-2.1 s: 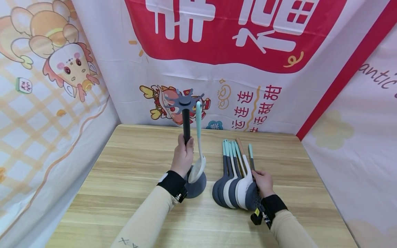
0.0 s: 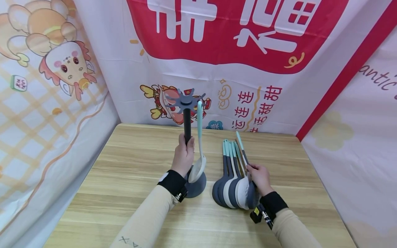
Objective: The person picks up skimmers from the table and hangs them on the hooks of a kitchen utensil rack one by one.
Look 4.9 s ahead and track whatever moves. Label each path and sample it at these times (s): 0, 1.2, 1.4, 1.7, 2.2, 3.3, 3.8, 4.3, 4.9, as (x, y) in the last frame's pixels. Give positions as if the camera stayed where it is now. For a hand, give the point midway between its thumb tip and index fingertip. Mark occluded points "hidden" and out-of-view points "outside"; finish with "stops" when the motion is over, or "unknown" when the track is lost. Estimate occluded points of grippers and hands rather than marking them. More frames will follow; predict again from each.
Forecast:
dark gray skimmer with mint handle: (247, 163) (244, 159) (243, 159) (242, 158) (240, 157) stops
right hand: (244, 166) (241, 163) (240, 163) (240, 161) (238, 160) stops

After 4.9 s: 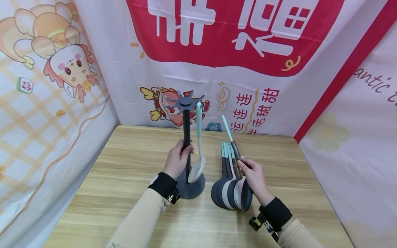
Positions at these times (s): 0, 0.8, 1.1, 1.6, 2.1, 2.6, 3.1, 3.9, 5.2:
dark gray utensil rack: (187, 132) (188, 132) (189, 133) (190, 132) (191, 132) (192, 133) (194, 133) stops
dark gray skimmer with mint handle: (238, 157) (238, 157) (239, 158) (238, 157) (236, 155) (235, 155) (234, 154) (233, 154) (229, 154)
left hand: (190, 144) (191, 143) (192, 143) (192, 143) (193, 143) (194, 142) (196, 141) stops

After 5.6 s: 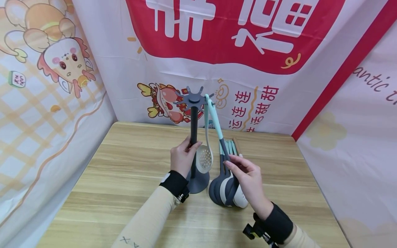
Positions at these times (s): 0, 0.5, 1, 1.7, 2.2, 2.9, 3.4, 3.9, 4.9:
dark gray skimmer with mint handle: (226, 152) (223, 152) (220, 151) (215, 149) (213, 147) (211, 145) stops
right hand: (225, 159) (221, 159) (218, 157) (213, 155) (211, 153) (207, 151) (207, 150) (208, 150) (229, 156)

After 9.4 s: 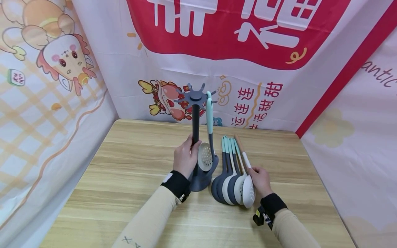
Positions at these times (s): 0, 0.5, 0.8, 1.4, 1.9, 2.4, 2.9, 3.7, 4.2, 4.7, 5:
white skimmer with wooden handle: (249, 165) (249, 165) (250, 164) (249, 163) (248, 164) (246, 164) (246, 162) (245, 159) (245, 157) (242, 155) (241, 154)
right hand: (245, 169) (246, 169) (246, 167) (246, 167) (246, 168) (244, 168) (244, 166) (243, 162) (242, 159) (239, 157) (238, 156)

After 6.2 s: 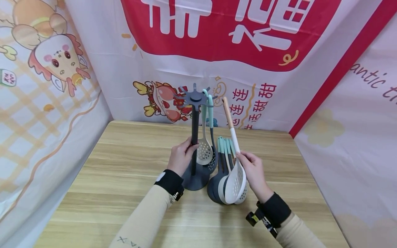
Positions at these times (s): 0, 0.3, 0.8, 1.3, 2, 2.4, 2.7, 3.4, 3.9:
right hand: (234, 152) (235, 151) (236, 151) (237, 151) (236, 154) (235, 156) (234, 157) (236, 160) (238, 161)

